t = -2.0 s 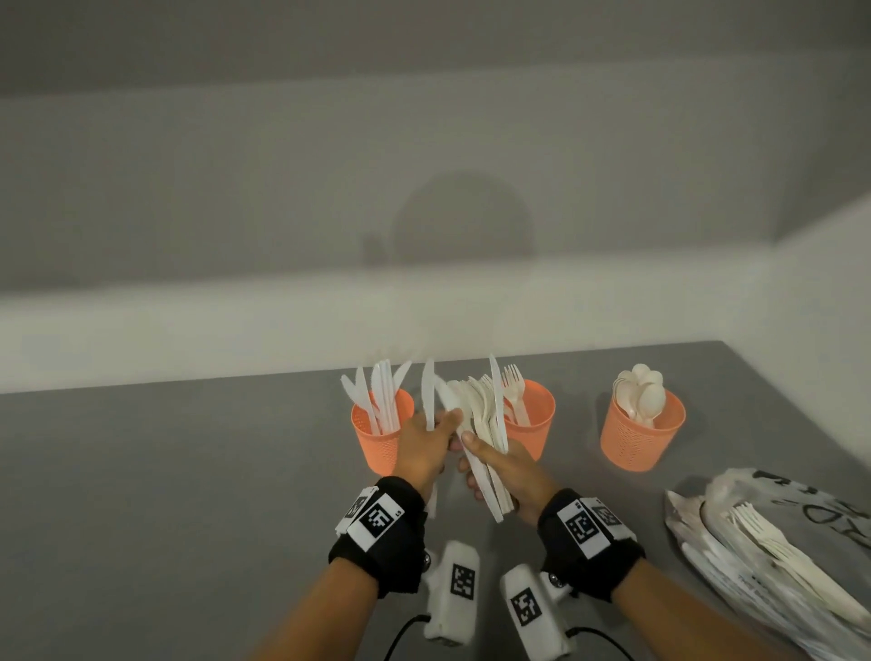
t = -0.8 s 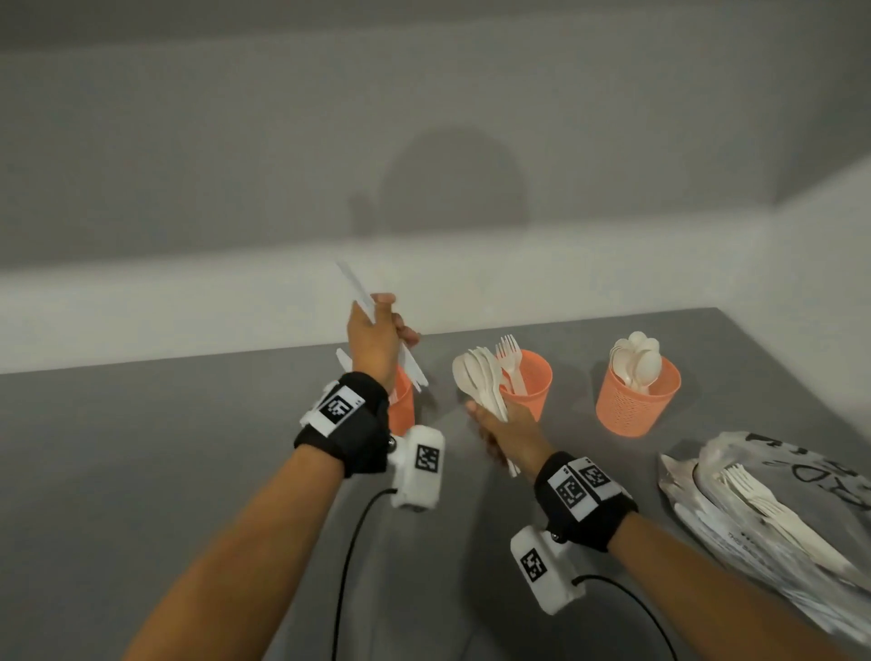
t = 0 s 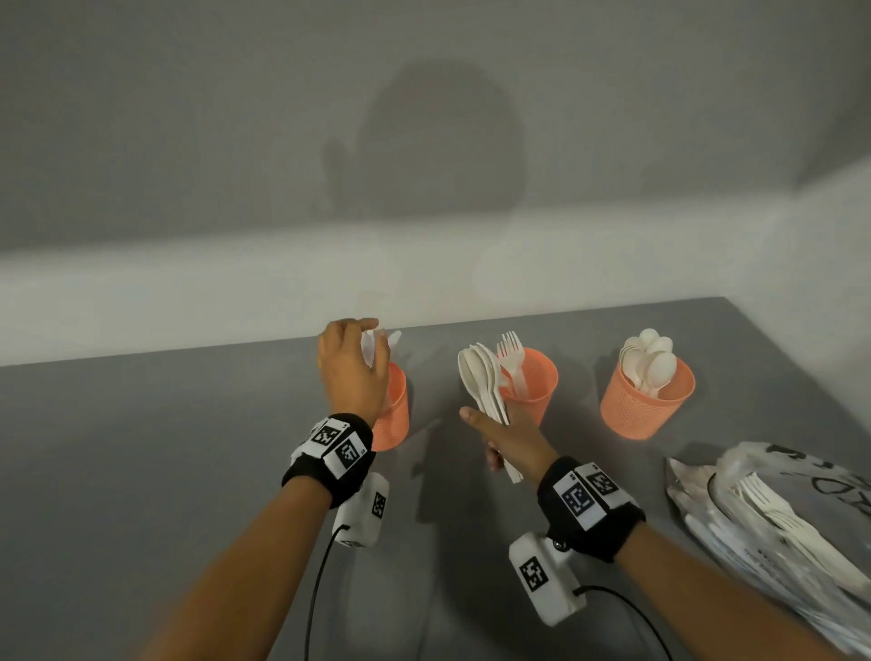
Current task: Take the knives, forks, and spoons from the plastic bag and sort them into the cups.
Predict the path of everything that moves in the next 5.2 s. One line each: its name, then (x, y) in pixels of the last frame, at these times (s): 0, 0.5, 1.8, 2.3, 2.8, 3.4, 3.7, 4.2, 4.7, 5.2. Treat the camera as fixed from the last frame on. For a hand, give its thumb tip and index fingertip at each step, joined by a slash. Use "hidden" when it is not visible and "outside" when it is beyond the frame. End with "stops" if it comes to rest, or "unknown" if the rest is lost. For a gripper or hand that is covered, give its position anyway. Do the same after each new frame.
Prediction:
bunch of white plastic cutlery: (491, 406) (464, 450) (490, 439) (510, 445) (483, 459) (538, 447) (580, 443) (681, 402) (737, 315) (659, 358)
bunch of white plastic forks: hidden hidden (447, 441) (414, 445) (436, 449) (481, 443) (512, 431) (533, 421) (524, 318) (520, 362)
left hand: (380, 332)/(376, 328) (479, 395)/(470, 399) (440, 401)/(465, 410) (451, 389)/(441, 412) (486, 407)/(471, 423) (526, 403)/(519, 408) (516, 395)/(534, 399) (547, 364)/(549, 400) (521, 261)/(531, 301) (539, 337)/(542, 329)
right hand: (462, 408)/(473, 418) (435, 456)/(449, 475) (468, 424)/(444, 440) (480, 431)/(496, 464) (460, 447)/(459, 464) (531, 421)/(511, 439) (572, 436)/(549, 449) (642, 397)/(676, 421) (702, 303)/(719, 328) (650, 337)/(668, 323)

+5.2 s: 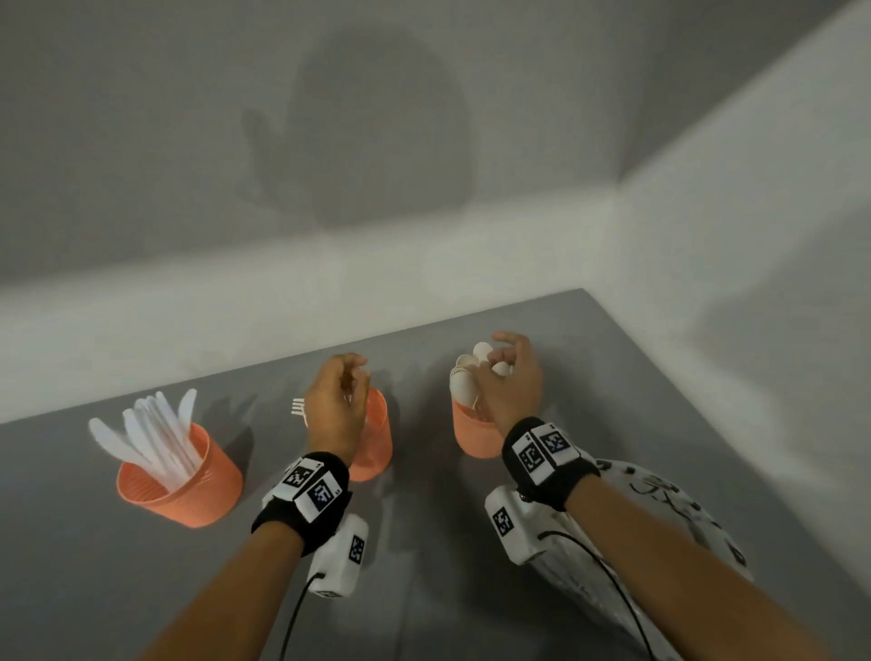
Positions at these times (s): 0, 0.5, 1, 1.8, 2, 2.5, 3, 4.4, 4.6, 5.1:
clear printed plastic bag: (640, 538) (640, 538) (640, 538) (623, 555) (620, 551) (606, 550) (612, 553) (642, 533) stops
bunch of white plastic cutlery: hidden hidden hidden (588, 528) (588, 522) (573, 519) (590, 525) (461, 478) (365, 512) (259, 511)
left hand: (360, 370)/(362, 361) (387, 387)/(365, 353) (473, 424)/(477, 396) (555, 539)/(561, 485) (548, 531)/(562, 480) (540, 537)/(545, 481) (545, 530)/(550, 484) (431, 521)/(465, 525) (356, 559)/(377, 581) (215, 571)/(269, 591)
right hand: (473, 355)/(490, 338) (458, 352)/(490, 330) (568, 407)/(565, 424) (580, 578)/(598, 518) (587, 570)/(586, 507) (581, 575)/(578, 521) (603, 580)/(598, 536) (415, 438)/(427, 450) (332, 478)/(338, 483) (226, 514)/(230, 493)

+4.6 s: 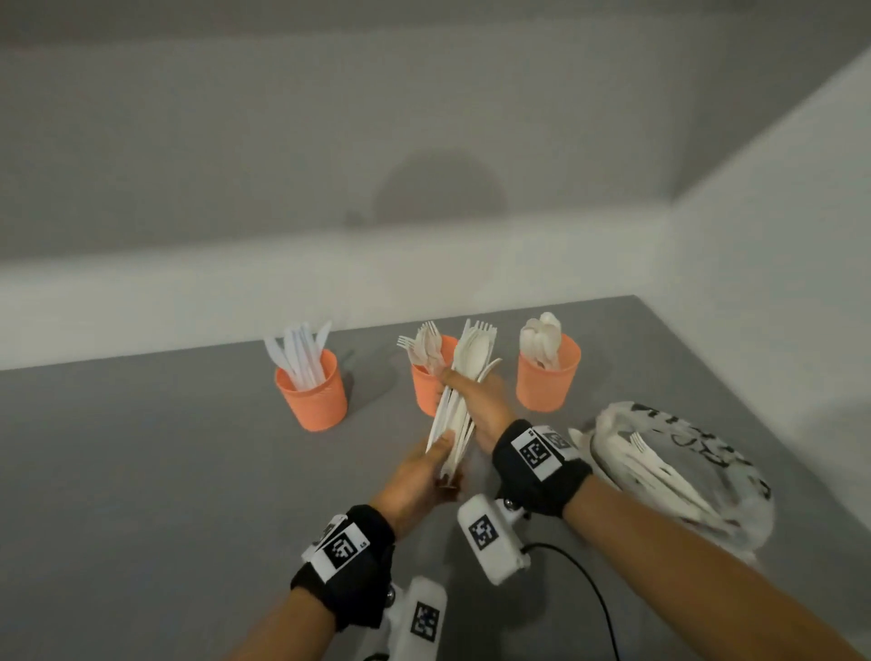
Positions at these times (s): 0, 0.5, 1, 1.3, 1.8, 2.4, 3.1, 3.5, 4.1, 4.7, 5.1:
bunch of white plastic cutlery: (460, 398) (386, 390) (397, 390) (357, 416) (368, 391) (382, 391) (376, 411) (390, 396) (388, 395) (373, 398) (379, 395)
bunch of white plastic knives: hidden hidden hidden hidden hidden (352, 383) (342, 392) (340, 385) (331, 377) (318, 388) (302, 388)
left hand: (451, 430)/(465, 447) (345, 437)/(382, 455) (366, 426)/(380, 425) (378, 386)/(388, 390) (364, 353)/(362, 366) (338, 360)/(343, 371) (383, 354)/(384, 367) (358, 327)/(360, 347) (344, 337)/(348, 336) (312, 352)/(326, 366) (326, 345)/(324, 354)
right hand: (438, 373)/(443, 375) (365, 388)/(368, 376) (375, 399)/(369, 386) (334, 432)/(332, 446) (343, 408)/(349, 415) (346, 392)/(353, 392) (350, 422)/(350, 429) (361, 394)/(356, 399) (369, 386)/(362, 400) (345, 390)/(333, 407) (353, 385)/(347, 392)

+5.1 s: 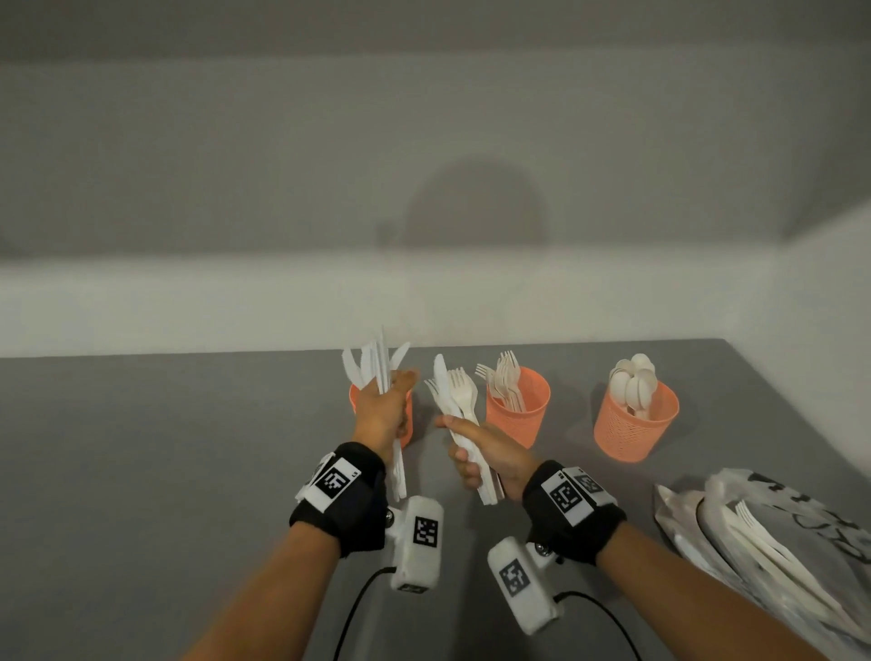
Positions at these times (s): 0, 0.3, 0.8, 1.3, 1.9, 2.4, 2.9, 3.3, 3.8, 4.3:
bunch of white plastic cutlery: (467, 429) (476, 430) (479, 421) (491, 406) (483, 414) (481, 412) (508, 434) (526, 419) (519, 424) (543, 441)
bunch of white plastic knives: (389, 414) (403, 399) (426, 414) (351, 324) (373, 366) hidden hidden hidden hidden hidden
bunch of white plastic forks: hidden hidden hidden hidden hidden hidden (474, 425) (480, 437) (493, 421) (476, 429)
left hand: (417, 370)/(415, 380) (432, 361)/(431, 370) (422, 371)/(436, 389) (355, 281)/(363, 319) (392, 350)/(393, 358) (456, 366)/(453, 386) (460, 392)/(489, 414) (506, 392)/(507, 416) (505, 396)/(514, 392) (473, 404)/(480, 404)
right hand: (441, 416)/(432, 422) (456, 396)/(443, 423) (452, 406)/(440, 411) (465, 388)/(460, 408) (460, 394)/(464, 415) (462, 399)/(459, 393) (493, 412)/(485, 414) (514, 417)/(522, 398) (520, 418)/(504, 411) (544, 422)/(528, 430)

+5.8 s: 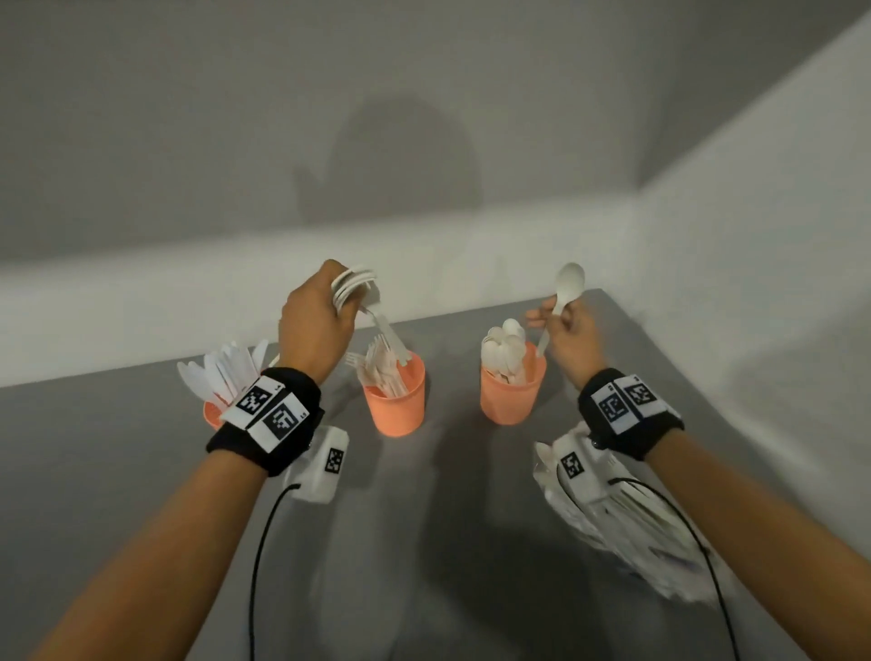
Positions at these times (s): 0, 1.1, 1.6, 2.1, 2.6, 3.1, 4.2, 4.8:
clear printed plastic bag: (629, 518) (629, 518) (629, 518) (629, 518) (634, 517) (622, 508) (596, 525) (581, 531)
bunch of white plastic forks: (370, 311) (403, 359) hidden hidden hidden hidden hidden hidden
bunch of white plastic cutlery: hidden hidden hidden hidden (602, 488) (587, 472) (575, 492) (563, 493)
left hand: (358, 283)/(348, 285) (404, 330)/(411, 312) (441, 353)/(402, 317) (554, 400)/(572, 398) (567, 489)/(580, 454) (550, 468)/(571, 440) (532, 474)/(547, 445) (522, 476)/(539, 447)
right hand: (549, 318)/(542, 309) (525, 336)/(522, 324) (502, 314)/(538, 292) (600, 429)/(610, 448) (594, 532)/(621, 462) (584, 516)/(601, 457) (571, 534)/(586, 485) (545, 511)/(559, 486)

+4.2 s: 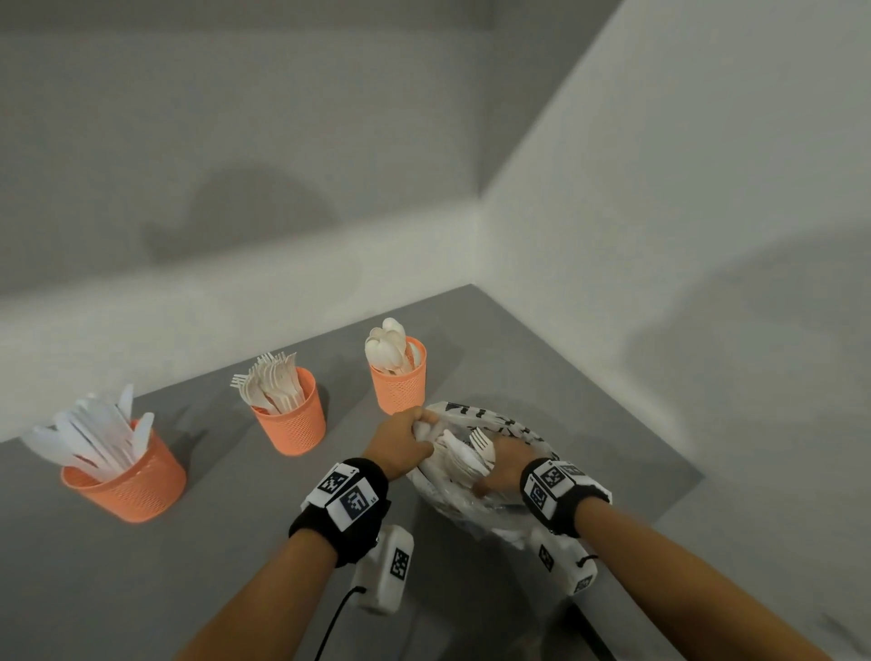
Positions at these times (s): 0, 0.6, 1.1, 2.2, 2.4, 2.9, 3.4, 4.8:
clear printed plastic bag: (485, 474) (475, 484) (479, 478) (488, 460) (504, 455) stops
bunch of white plastic cutlery: (468, 455) (458, 458) (464, 447) (482, 353) (421, 359) (294, 404) (217, 446) (230, 462)
left hand: (425, 446)/(435, 419) (417, 451)/(428, 423) (411, 434)/(421, 413) (420, 389)/(431, 398) (389, 396)/(417, 412) (276, 436)/(299, 451) (255, 476)/(242, 498) (203, 449)/(198, 464)
right hand: (469, 491)/(477, 448) (445, 478)/(455, 455) (465, 473)/(463, 453) (462, 350)/(468, 340) (390, 357)/(395, 343) (261, 417)/(265, 414) (179, 459)/(183, 454) (202, 467)/(201, 473)

